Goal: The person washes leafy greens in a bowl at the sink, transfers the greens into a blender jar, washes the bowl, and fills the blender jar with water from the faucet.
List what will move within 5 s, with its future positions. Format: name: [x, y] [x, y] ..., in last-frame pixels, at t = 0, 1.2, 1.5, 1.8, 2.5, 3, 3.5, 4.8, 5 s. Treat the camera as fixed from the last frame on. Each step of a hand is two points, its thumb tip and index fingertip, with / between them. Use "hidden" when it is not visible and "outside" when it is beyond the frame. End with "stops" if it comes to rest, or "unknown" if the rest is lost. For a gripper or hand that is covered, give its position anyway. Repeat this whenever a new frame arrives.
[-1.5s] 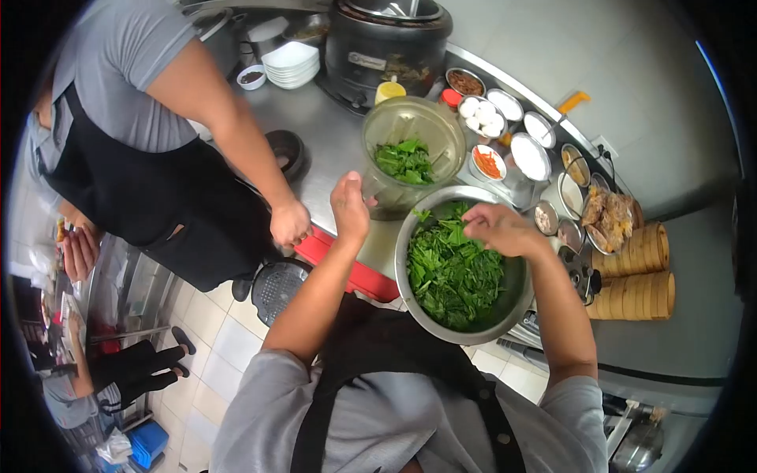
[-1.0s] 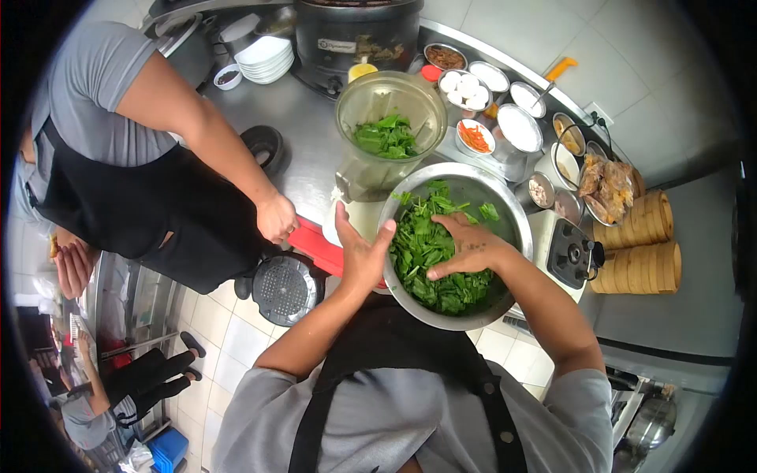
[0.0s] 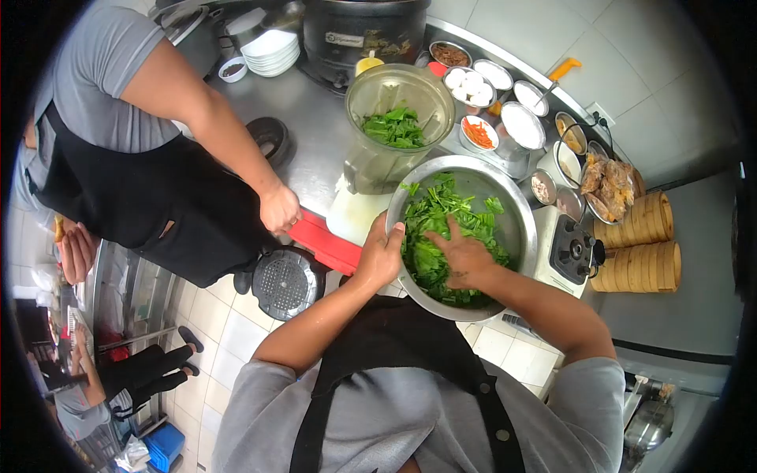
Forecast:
large stainless steel bowl: [462, 238] [465, 232] [465, 232] [465, 232] [465, 232] [465, 232] [465, 232] [482, 233] [482, 234]
handful of leafy greens: [444, 246] [494, 223] [524, 149] [395, 83] [411, 124] [419, 147] [399, 127] stops
left hand: [399, 224]/[398, 212] [380, 48]/[381, 55] [365, 35]/[381, 54] [340, 33]/[381, 51] [375, 55]/[380, 61] [381, 59]/[381, 62] [332, 72]/[343, 74] [432, 216]/[433, 217] [431, 218]/[431, 219]
right hand: [454, 275]/[434, 237] [492, 242]/[502, 199] [523, 172]/[526, 113] [412, 106]/[401, 54] [391, 147]/[379, 139] [399, 144]/[390, 137] [401, 112]/[407, 105] [431, 245]/[440, 215] [462, 217]/[486, 204]

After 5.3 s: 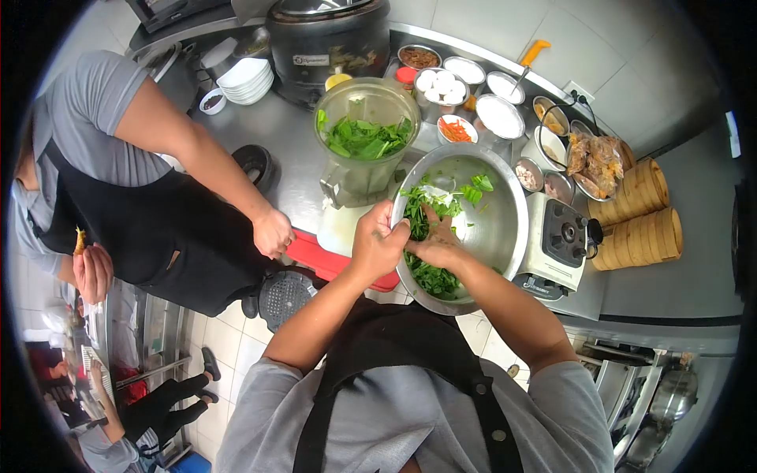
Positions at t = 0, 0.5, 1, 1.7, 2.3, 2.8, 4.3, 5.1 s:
handful of leafy greens: [426, 231] [421, 226] [458, 206] [499, 178] [485, 196] [457, 223] [381, 149] [350, 125]
left hand: [407, 224]/[411, 218] [395, 224]/[395, 227] [382, 234]/[377, 241] [348, 71]/[354, 62] [369, 81]/[360, 73] [360, 75]/[357, 74] [333, 67]/[344, 72] [325, 146]/[335, 177]
right hand: [400, 248]/[429, 205] [417, 258]/[419, 216] [467, 225]/[461, 187] [507, 208]/[500, 162] [487, 223]/[484, 180] [464, 244]/[460, 205] [342, 154]/[336, 151] [356, 86]/[346, 88]

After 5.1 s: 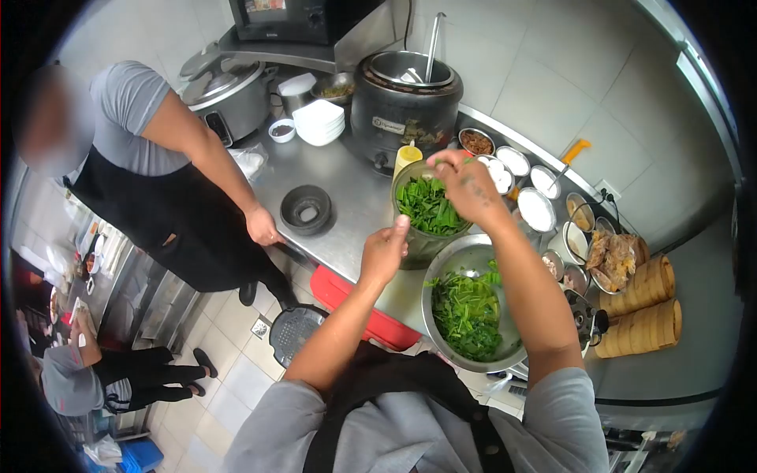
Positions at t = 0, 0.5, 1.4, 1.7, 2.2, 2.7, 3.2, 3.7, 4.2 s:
clear blender jar: [428, 213] [398, 207] [361, 197] stops
handful of leafy greens: [428, 205] [399, 194] [362, 185] stops
handful of leafy greens: [467, 313] [467, 313] [467, 313] [464, 321] [462, 317] [458, 303] [445, 313] [454, 307] [450, 313]
left hand: [400, 215]/[399, 242] [365, 200]/[368, 215] [322, 204]/[322, 218] [433, 262]/[422, 269] [446, 264]/[435, 275] [459, 269]/[447, 281] [433, 268]/[424, 279] [432, 270]/[420, 281] [441, 270]/[429, 280]
right hand: [441, 174]/[431, 172] [471, 276]/[479, 276] [481, 292]/[482, 283] [453, 291]/[454, 283] [462, 299]/[469, 291] [432, 294]/[447, 277] [455, 305]/[457, 290] [502, 258]/[500, 252] [459, 271]/[469, 264]

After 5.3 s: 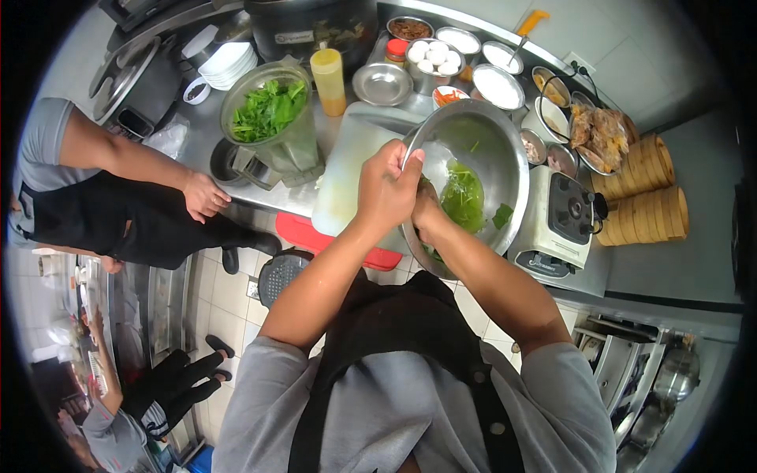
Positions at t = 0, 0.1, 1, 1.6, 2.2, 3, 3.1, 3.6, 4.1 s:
large stainless steel bowl: [465, 189] [465, 188] [440, 182] [432, 184] stops
handful of leafy greens: [426, 219] [427, 217] [430, 191] [436, 188] [471, 173] [240, 113] [247, 112] [300, 127] [266, 109]
left hand: [419, 156]/[405, 173] [419, 153]/[407, 171] [375, 168]/[370, 186] [345, 180]/[336, 193] [304, 170]/[304, 178] [206, 85]/[225, 86] [207, 82]/[227, 84] [200, 81]/[228, 85] [213, 71]/[226, 73]
right hand: [394, 182]/[394, 174] [394, 185]/[396, 172] [424, 177]/[420, 151] [445, 181]/[438, 154] [475, 166]/[462, 142] [246, 120]/[227, 104] [250, 110]/[238, 98] [276, 125]/[275, 127] [246, 85]/[241, 90]

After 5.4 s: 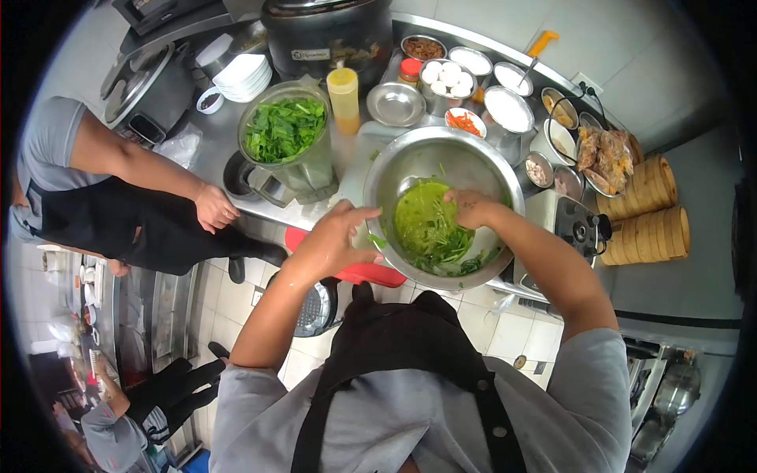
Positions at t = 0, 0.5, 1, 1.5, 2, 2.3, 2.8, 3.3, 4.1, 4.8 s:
large stainless steel bowl: [445, 208] [445, 208] [445, 208] [447, 208] [451, 209] [453, 211] [455, 209] [462, 215] [452, 209] [456, 210]
small clump of leafy green scraps: [447, 240] [404, 239] [391, 235] [444, 234] [432, 268] [406, 253] [419, 252] [456, 216] [423, 262] [484, 198]
left hand: [375, 246]/[379, 215] [369, 244]/[378, 233] [378, 217]/[370, 217] [383, 190]/[377, 183] [391, 191]/[395, 179] [394, 195]/[394, 193] [399, 192]/[398, 194] [413, 199]/[412, 202] [395, 194]/[397, 194] [398, 192]/[400, 190]
right hand: [449, 221]/[438, 209] [400, 238]/[398, 227] [385, 230]/[383, 228] [452, 231]/[441, 222] [435, 276]/[434, 270] [403, 240]/[395, 250] [413, 260]/[407, 255] [457, 209]/[456, 199] [418, 267]/[416, 264] [489, 209]/[484, 204]

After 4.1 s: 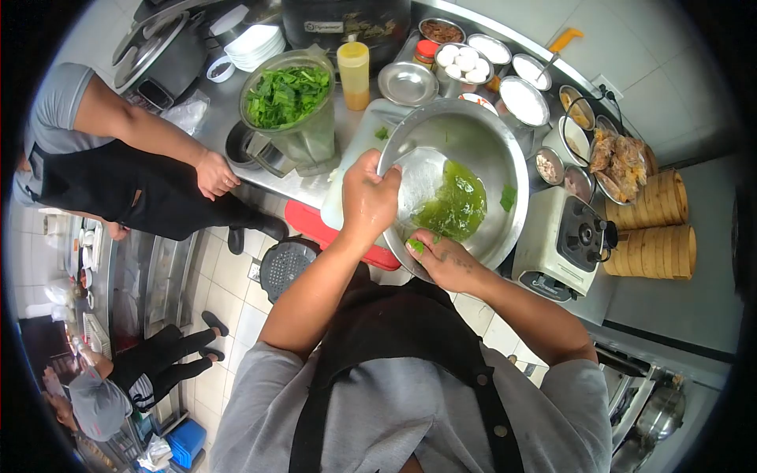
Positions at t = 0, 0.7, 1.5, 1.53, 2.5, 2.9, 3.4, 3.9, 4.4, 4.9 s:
large stainless steel bowl: [453, 192] [457, 193] [447, 186] [446, 183] [425, 183] [427, 176] [436, 177] [424, 185] [578, 279] [590, 382]
small clump of leafy green scraps: [418, 245] [490, 186] hidden hidden [274, 95] [279, 91] [279, 91] [279, 91] hidden hidden
left hand: [395, 170]/[397, 170] [398, 168]/[400, 167] [388, 169]/[386, 166] [385, 170]/[382, 168] [364, 172]/[361, 172] [368, 172]/[353, 176] [374, 182]/[371, 194] [354, 206]/[358, 192] [490, 262]/[491, 253] [586, 364]/[588, 352]
right hand: [412, 249]/[410, 247] [493, 198]/[489, 193] [495, 209]/[498, 205] [492, 205]/[496, 200] [272, 95]/[276, 86] [251, 49]/[245, 50] [258, 66]/[254, 63] [527, 142]/[523, 144] [588, 395]/[587, 392] [535, 443]/[538, 440]

